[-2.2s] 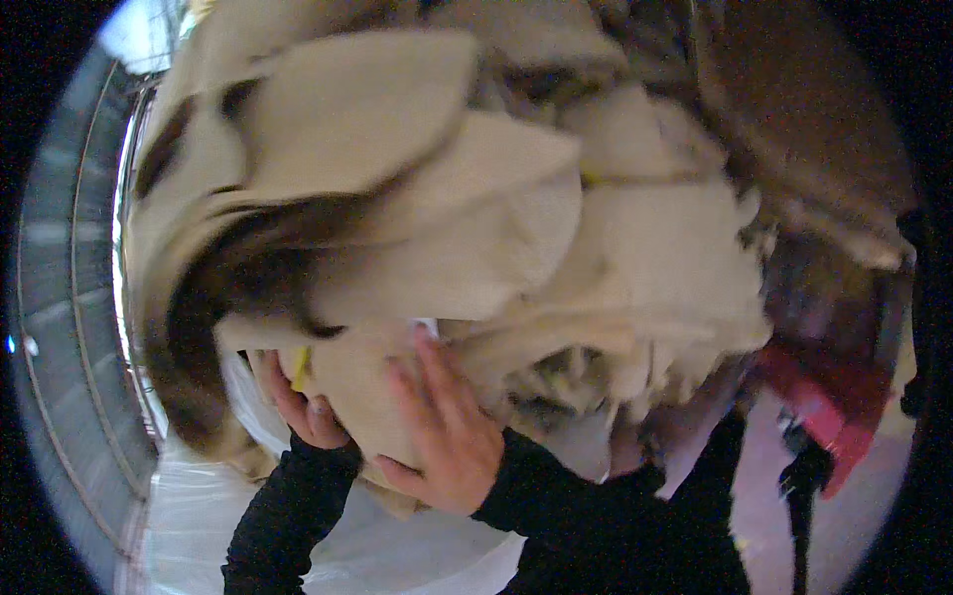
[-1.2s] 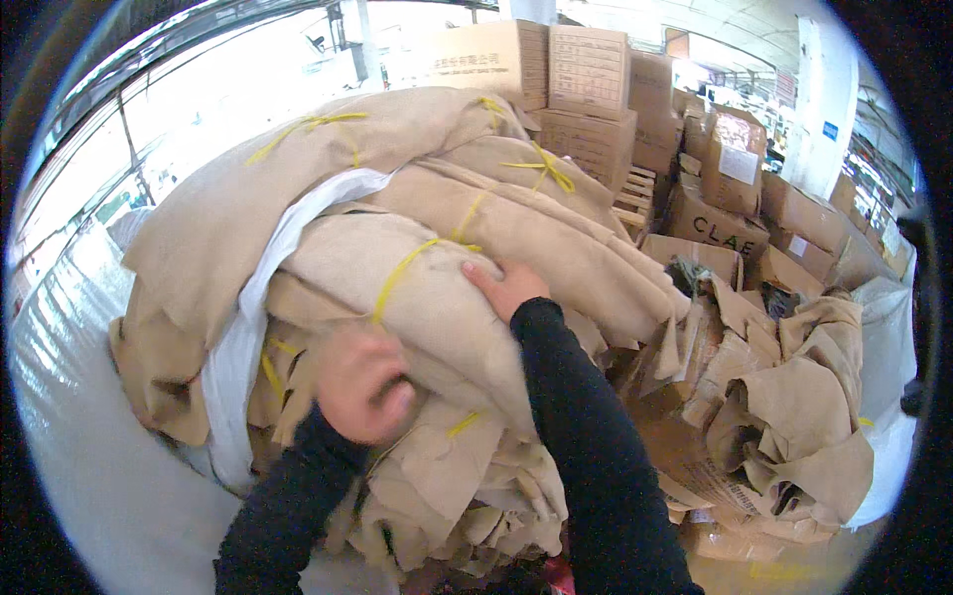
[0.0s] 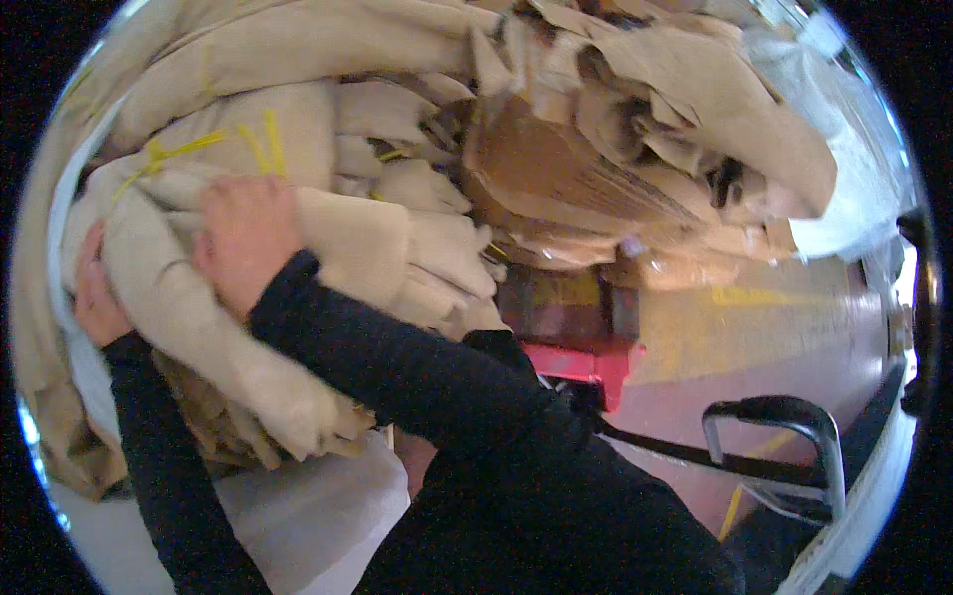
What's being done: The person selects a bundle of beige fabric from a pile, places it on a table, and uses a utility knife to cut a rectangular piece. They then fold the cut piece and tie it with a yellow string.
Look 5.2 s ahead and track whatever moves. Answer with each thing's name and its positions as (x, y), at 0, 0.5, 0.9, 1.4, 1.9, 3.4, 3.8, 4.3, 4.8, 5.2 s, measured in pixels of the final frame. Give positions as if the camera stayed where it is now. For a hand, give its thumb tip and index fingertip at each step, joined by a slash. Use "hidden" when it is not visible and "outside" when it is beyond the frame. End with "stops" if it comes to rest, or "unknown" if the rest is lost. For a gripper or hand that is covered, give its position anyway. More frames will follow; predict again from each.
pale beige fabric bundle: (209, 260) (217, 248) (226, 232) (196, 244) (190, 263) (141, 215) (131, 223) (130, 235) (160, 257) (172, 239)
tan rolled fabric bundle: (283, 52) (283, 52) (283, 52) (283, 52) (283, 52) (283, 52) (283, 52) (283, 52) (283, 52) (272, 92)
left hand: (92, 266)/(98, 231) (114, 261)/(99, 230) (243, 204)/(212, 175) (251, 217)/(216, 194) (277, 256)/(235, 243) (170, 177)/(153, 158) (171, 181)/(155, 169) (176, 192)/(149, 188) (170, 203)/(151, 188) (105, 178)/(74, 220)
right hand: (208, 244)/(215, 204) (237, 244)/(229, 204) (286, 251)/(269, 201) (596, 454)/(596, 450) (609, 489)/(604, 492) outside outside (312, 2)/outside outside (375, 50)/(373, 71)

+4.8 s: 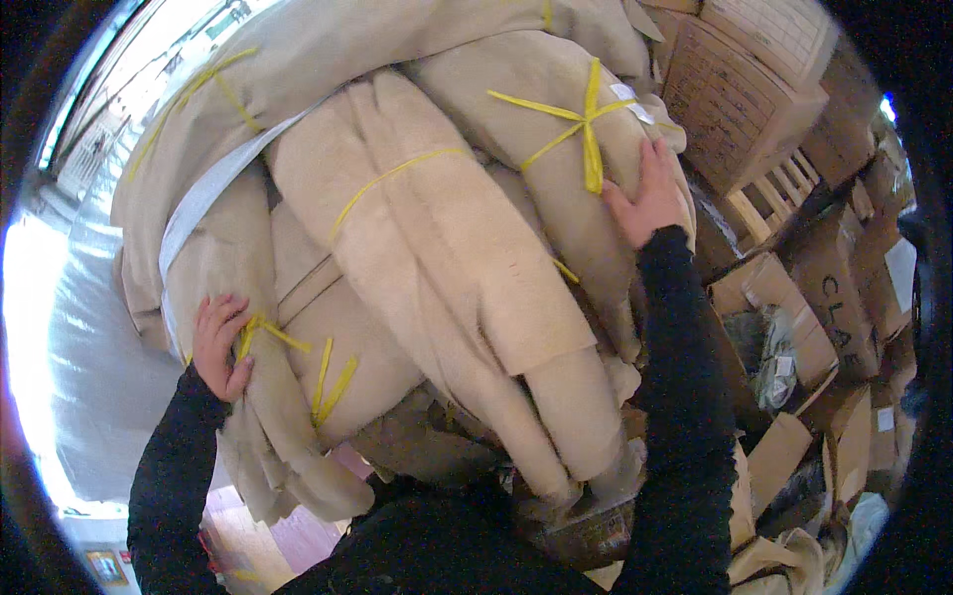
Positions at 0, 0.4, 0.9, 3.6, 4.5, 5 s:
pale beige fabric bundle: (246, 335) (239, 356) (254, 334) (186, 177) (169, 197) (146, 225)
tan rolled fabric bundle: (439, 253) (459, 243) (356, 329) (372, 262) (490, 224) (428, 245)
left hand: (251, 353)/(247, 312) (189, 326)/(172, 291) (178, 306)/(194, 281) unknown
right hand: (612, 180)/(645, 144) (586, 314)/(575, 312) (376, 446)/(435, 418) (398, 189)/(389, 151) (614, 340)/(625, 328) (420, 398)/(402, 351)

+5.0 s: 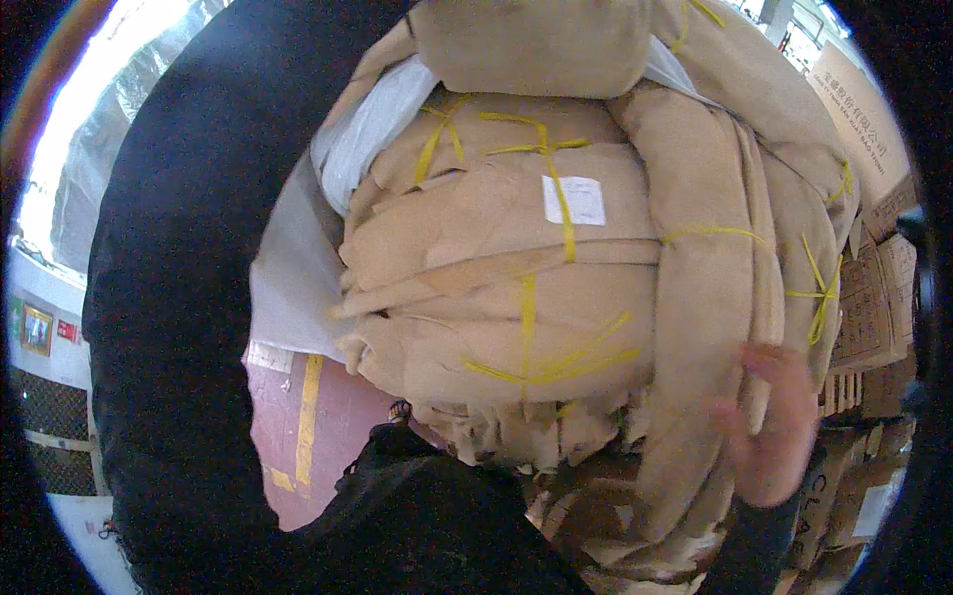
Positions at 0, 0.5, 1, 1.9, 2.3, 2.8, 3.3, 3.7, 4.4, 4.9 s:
pale beige fabric bundle: (529, 32) (518, 27) (507, 22) (598, 177) (518, 225) stops
long beige fabric bundle: (506, 223) (539, 211) (381, 253) (474, 278) (437, 252) (444, 268) (463, 269) (447, 280) (450, 265) (344, 290)
right hand: (719, 406)/(743, 370) (369, 239)/(384, 235) (341, 313)/(355, 340) (404, 232)/(429, 253) (423, 241)/(451, 246) (412, 246)/(431, 241) (440, 266)/(468, 284) (408, 281)/(443, 302) (402, 256)/(438, 286) (295, 308)/(318, 324)

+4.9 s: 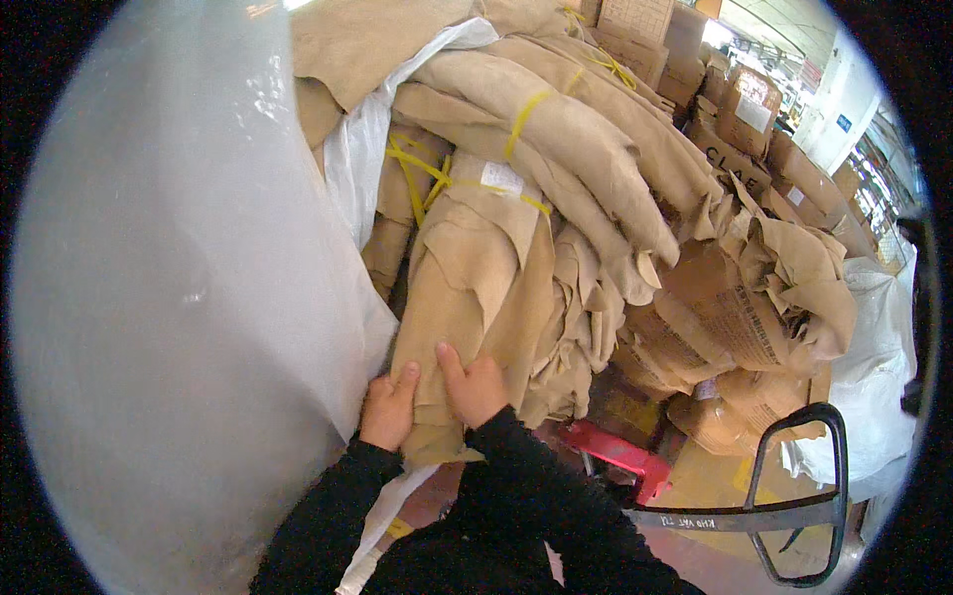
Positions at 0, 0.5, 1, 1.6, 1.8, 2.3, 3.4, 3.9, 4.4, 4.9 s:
long beige fabric bundle: (469, 283) (472, 294) outside outside outside outside (818, 548) (816, 561) hidden hidden
left hand: (417, 366)/(427, 379) (432, 363)/(420, 363) outside/(326, 582) outside outside outside (773, 505)/(767, 503) (801, 510)/(795, 509) (802, 573)/(798, 572) unknown
right hand: (448, 349)/(465, 355) (496, 344)/(504, 348) outside outside outside outside (821, 535)/(810, 530) (815, 558)/(807, 553) unknown

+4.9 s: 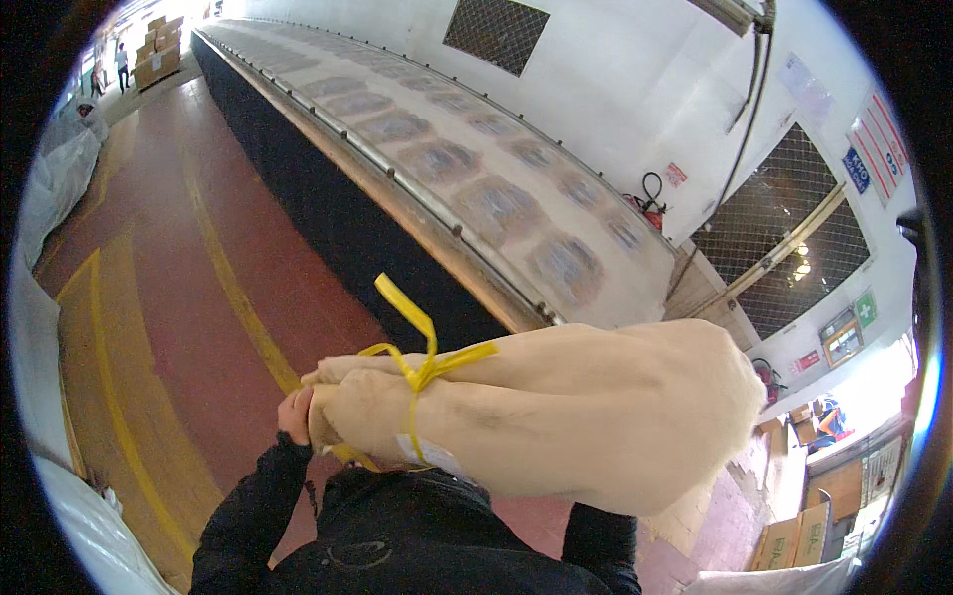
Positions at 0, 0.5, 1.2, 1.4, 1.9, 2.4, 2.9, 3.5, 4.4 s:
long beige fabric bundle: (543, 416) (529, 165) (470, 134) (465, 134) (465, 134) (465, 134) (465, 134) (448, 191) (495, 248)
yellow string: (420, 372) (420, 372) (420, 372) (477, 215) (458, 253) (454, 205) (483, 218) (485, 187) (437, 176)
left hand: (308, 391)/(317, 396) (390, 110)/(375, 113) (458, 167)/(458, 164) (466, 166)/(470, 165) (429, 183)/(426, 187) (484, 98)/(473, 109) (466, 183)/(475, 182) (459, 179)/(467, 177) (416, 151)/(408, 155)
right hand: (681, 326)/(679, 333) (562, 278)/(564, 290) (491, 173)/(497, 188) (475, 167)/(480, 184) (495, 164)/(489, 175) (455, 182)/(455, 190) (468, 174)/(470, 185) (487, 123)/(480, 134) (444, 314)/(445, 316)

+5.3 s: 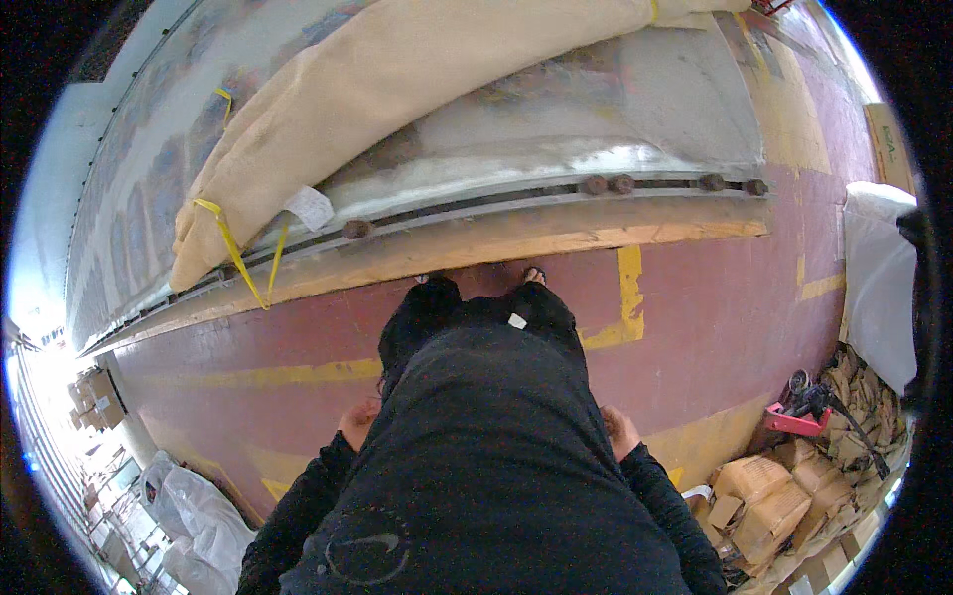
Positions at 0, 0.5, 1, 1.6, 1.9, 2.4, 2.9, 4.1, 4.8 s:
long beige fabric bundle: (387, 74) (387, 74) (387, 74) (387, 74) (387, 74) (387, 74) (387, 74) (387, 74) (347, 131)
white paper label: (310, 207) (310, 207) (310, 207) (310, 207) (310, 207) (310, 207) (310, 207) (310, 207) (349, 195)
left hand: (378, 413)/(380, 406) (415, 451)/(417, 438) (454, 454)/(455, 441) (451, 508)/(456, 508) (409, 514)/(416, 514) (379, 468)/(370, 452) (334, 422)/(336, 408) (330, 330)/(339, 319) (259, 228)/(219, 196)
right hand: (582, 434)/(582, 418) (619, 435)/(613, 424) (638, 428)/(633, 418) (641, 434)/(637, 420) (611, 438)/(611, 420) (499, 392)/(492, 364) (386, 383)/(375, 359) (454, 237)/(452, 233) (401, 184)/(414, 162)

